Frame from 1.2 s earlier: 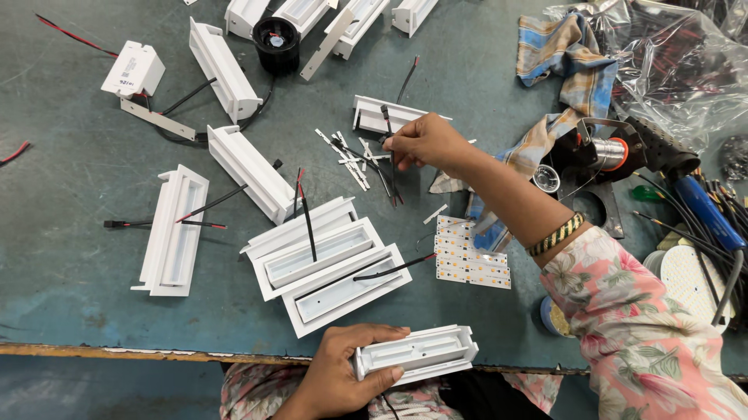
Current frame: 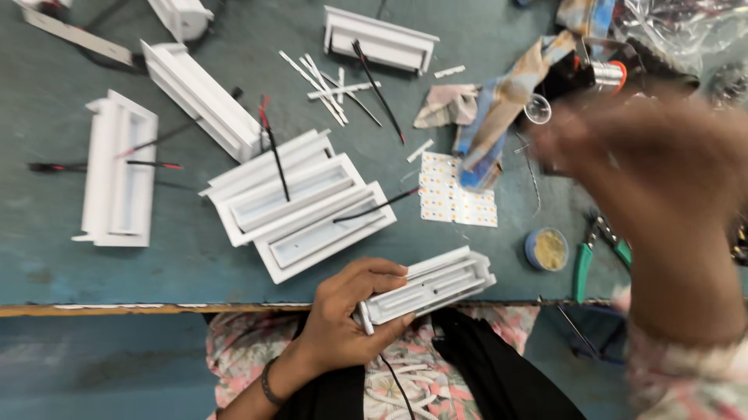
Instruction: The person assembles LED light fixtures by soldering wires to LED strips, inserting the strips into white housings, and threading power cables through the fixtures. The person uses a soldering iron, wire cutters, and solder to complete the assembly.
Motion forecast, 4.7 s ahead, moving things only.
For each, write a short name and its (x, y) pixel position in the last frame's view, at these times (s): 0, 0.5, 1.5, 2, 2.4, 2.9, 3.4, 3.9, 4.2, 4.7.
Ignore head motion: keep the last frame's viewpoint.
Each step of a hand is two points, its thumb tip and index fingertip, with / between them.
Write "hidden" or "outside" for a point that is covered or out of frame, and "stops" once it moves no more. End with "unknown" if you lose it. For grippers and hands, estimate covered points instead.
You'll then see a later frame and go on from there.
white light fixture housing: (425, 289) (471, 293) (490, 302) (504, 299) (514, 295) (511, 296) (493, 299) (472, 262) (433, 263) (403, 270)
black power cable with red tip: hidden (584, 358) (608, 325) (616, 332) (610, 328) (552, 293) (515, 300) (479, 286) (456, 278) (426, 260)
left hand: (406, 316)/(398, 282) (449, 333)/(443, 299) (470, 343)/(469, 302) (483, 340)/(485, 299) (496, 333)/(497, 294) (491, 322)/(478, 288) (478, 321)/(461, 292) (437, 268)/(431, 265) (401, 265)/(398, 242) (348, 253)/(341, 245)
right hand: (543, 153)/(557, 138) (543, 328)/(574, 344) (542, 317)/(554, 308) (554, 337)/(555, 306) (546, 327)/(554, 300) (591, 355)/(608, 281) (605, 347)/(656, 271) (502, 300)/(492, 280) (466, 289)/(450, 282) (444, 264)/(426, 265)

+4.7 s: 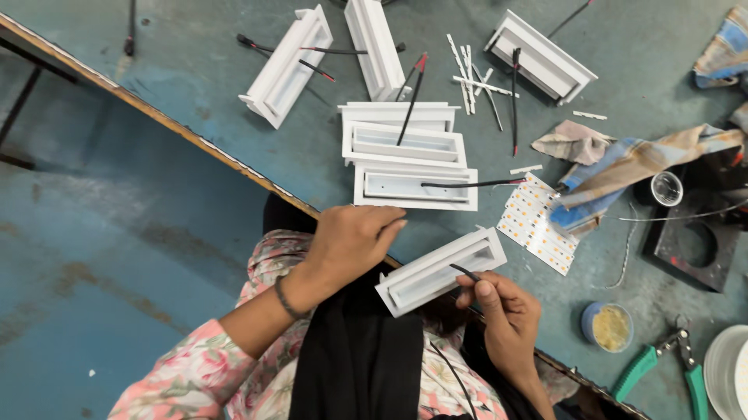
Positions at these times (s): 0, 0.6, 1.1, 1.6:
white light fixture housing: (441, 271) (428, 237) (443, 247) (426, 193)
black power cable with red tip: (466, 273) (455, 244) (469, 279) (465, 211)
white housing with cable: (416, 188) (434, 107) (421, 98) (421, 98)
white housing with cable: (403, 145) (402, 80) (392, 65) (392, 65)
white light fixture housing: (399, 114) (381, 51) (371, 35) (371, 35)
white housing with cable: (375, 47) (357, 3) outside outside
left hand: (404, 222)/(402, 214) (437, 161)/(428, 133) (435, 279)/(453, 209) (445, 224)/(381, 149)
right hand: (482, 284)/(464, 278) (469, 259)/(451, 249) (478, 296)/(480, 282) (470, 223)/(472, 209)

